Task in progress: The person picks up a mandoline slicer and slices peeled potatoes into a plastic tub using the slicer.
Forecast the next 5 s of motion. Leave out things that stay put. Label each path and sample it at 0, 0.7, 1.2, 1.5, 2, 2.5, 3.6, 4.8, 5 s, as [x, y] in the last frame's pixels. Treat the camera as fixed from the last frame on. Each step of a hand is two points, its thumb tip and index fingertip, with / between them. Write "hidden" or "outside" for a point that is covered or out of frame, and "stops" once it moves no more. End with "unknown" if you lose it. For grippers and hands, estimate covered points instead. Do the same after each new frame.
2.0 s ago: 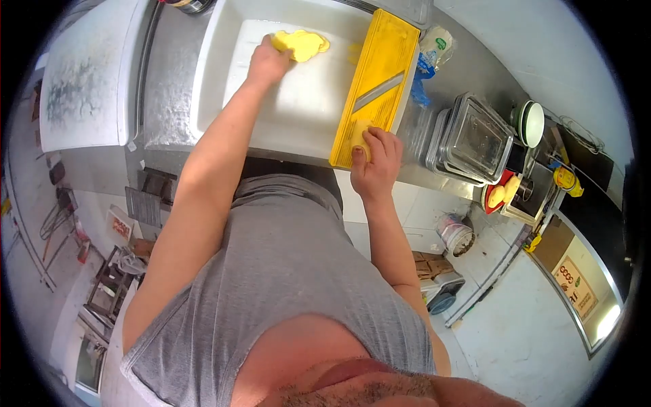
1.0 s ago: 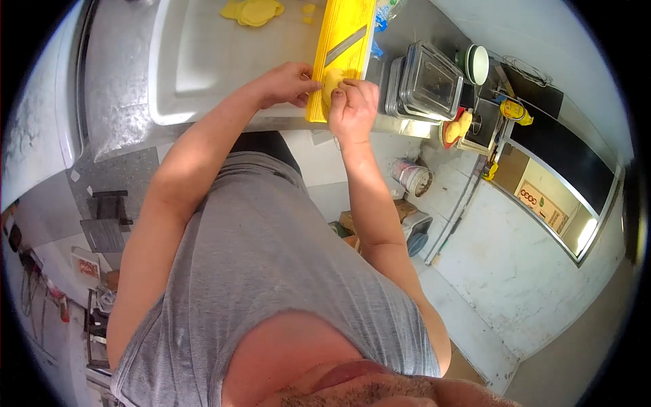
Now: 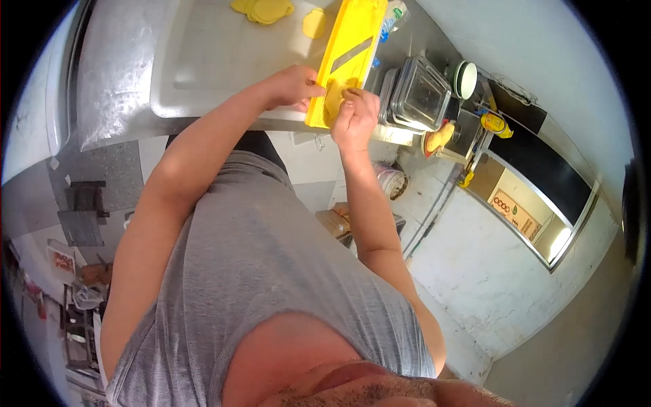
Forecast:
peeled potato piece: [337, 99] [341, 85] [349, 65] [336, 102] [338, 96] [357, 38] [339, 89] [334, 101] [337, 93]
right hand: [345, 98]/[344, 95] [347, 80]/[349, 82] [359, 60]/[356, 64] [345, 106]/[345, 104] [347, 92]/[346, 94] [369, 27]/[366, 34] [350, 77]/[351, 85] [344, 94]/[347, 104] [347, 82]/[350, 94]

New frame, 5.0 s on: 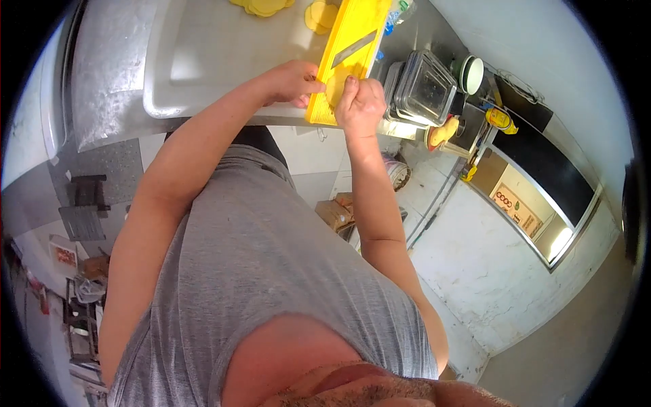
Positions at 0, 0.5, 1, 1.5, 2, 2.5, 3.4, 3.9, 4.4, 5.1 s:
peeled potato piece: [338, 90] [362, 31] [341, 90] [339, 88] [357, 40] [335, 97] [342, 78] [336, 97] [336, 92] [356, 32]
right hand: [349, 78]/[352, 90] [374, 16]/[375, 29] [362, 78]/[361, 85] [351, 74]/[351, 87] [366, 26]/[369, 40] [344, 85]/[347, 96] [348, 60]/[354, 74] [343, 85]/[347, 94] [345, 77]/[347, 88] [362, 18]/[366, 29]

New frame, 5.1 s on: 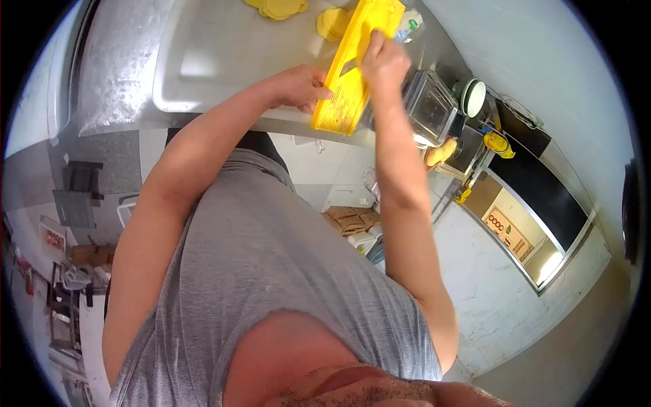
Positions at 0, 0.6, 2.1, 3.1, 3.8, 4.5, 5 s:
peeled potato piece: [365, 48] [344, 101] [344, 96] [374, 35] [349, 102] stops
left hand: [331, 95]/[330, 94] [332, 95]/[330, 93] [334, 94]/[329, 93] [333, 94]/[331, 95] [340, 101]/[335, 102] [359, 39]/[374, 32] [305, 30]/[324, 22]
right hand: [372, 34]/[375, 45] [353, 87]/[355, 98] [354, 87]/[358, 97] [380, 20]/[385, 36] [360, 91]/[363, 102] [365, 95]/[365, 103] [362, 94]/[365, 107]

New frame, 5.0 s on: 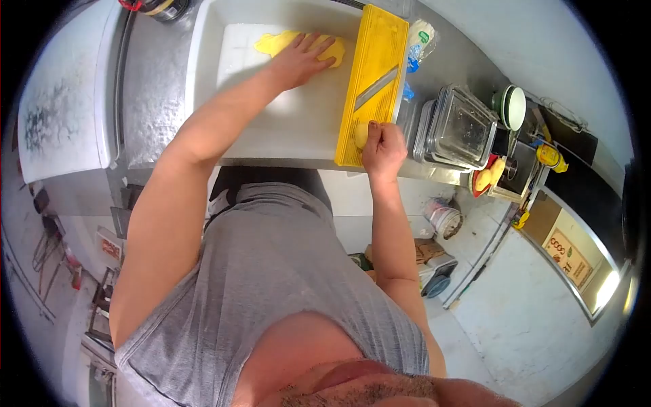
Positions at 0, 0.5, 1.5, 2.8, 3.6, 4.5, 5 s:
peeled potato piece: [362, 135] [363, 135] [361, 136] [361, 132] [368, 105] [364, 125] [383, 48]
spread pile of potato slices: [277, 43] [268, 42] [291, 47] [281, 51] stops
left hand: [312, 66]/[328, 54] [319, 45]/[309, 32] [280, 49]/[271, 41] [350, 128]/[346, 133] stops
right hand: [371, 123]/[377, 136] [371, 123]/[379, 138] [369, 126]/[376, 137] [366, 117]/[374, 130] [368, 87]/[380, 101] [365, 111]/[376, 126] [380, 28]/[394, 39]

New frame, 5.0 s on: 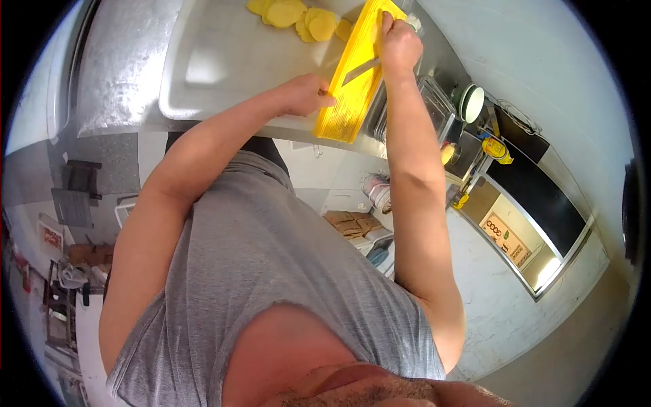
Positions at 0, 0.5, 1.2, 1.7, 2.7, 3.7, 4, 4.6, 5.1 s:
peeled potato piece: [380, 34] [351, 104] [348, 103] [370, 53] [367, 60] [346, 105] [351, 96] [366, 63] [400, 22]
right hand: [385, 15]/[392, 28] [373, 95]/[374, 109] [351, 90]/[359, 106] [372, 38]/[378, 51] [366, 50]/[375, 57] [349, 93]/[356, 109] [354, 83]/[360, 99] [366, 49]/[372, 64] [409, 9]/[409, 19]

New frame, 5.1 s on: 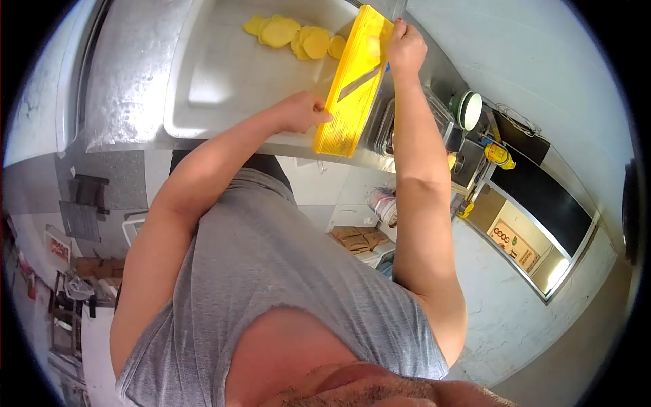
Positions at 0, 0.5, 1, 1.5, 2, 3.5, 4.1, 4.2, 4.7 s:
peeled potato piece: [390, 35] [376, 22] [416, 32] [404, 190] [321, 214] hidden hidden hidden hidden
whole peeled potato: [434, 172] [434, 172] [434, 172] [434, 172] [434, 172] [436, 170] [443, 180] [446, 185] [435, 194]
left hand: [329, 119]/[323, 119] [329, 118]/[321, 119] [329, 116]/[321, 114] [317, 115]/[312, 111] [298, 103]/[285, 93] [295, 182]/[286, 177] [315, 233]/[304, 228] [318, 227]/[306, 222] [397, 206]/[391, 199]
right hand: [396, 21]/[398, 30] outside/[384, 4] [450, 23]/[428, 18] [417, 204]/[414, 188] [336, 218]/[331, 209] [432, 176]/[443, 174] [456, 187]/[450, 176] [458, 189]/[455, 181] [454, 192]/[437, 192]

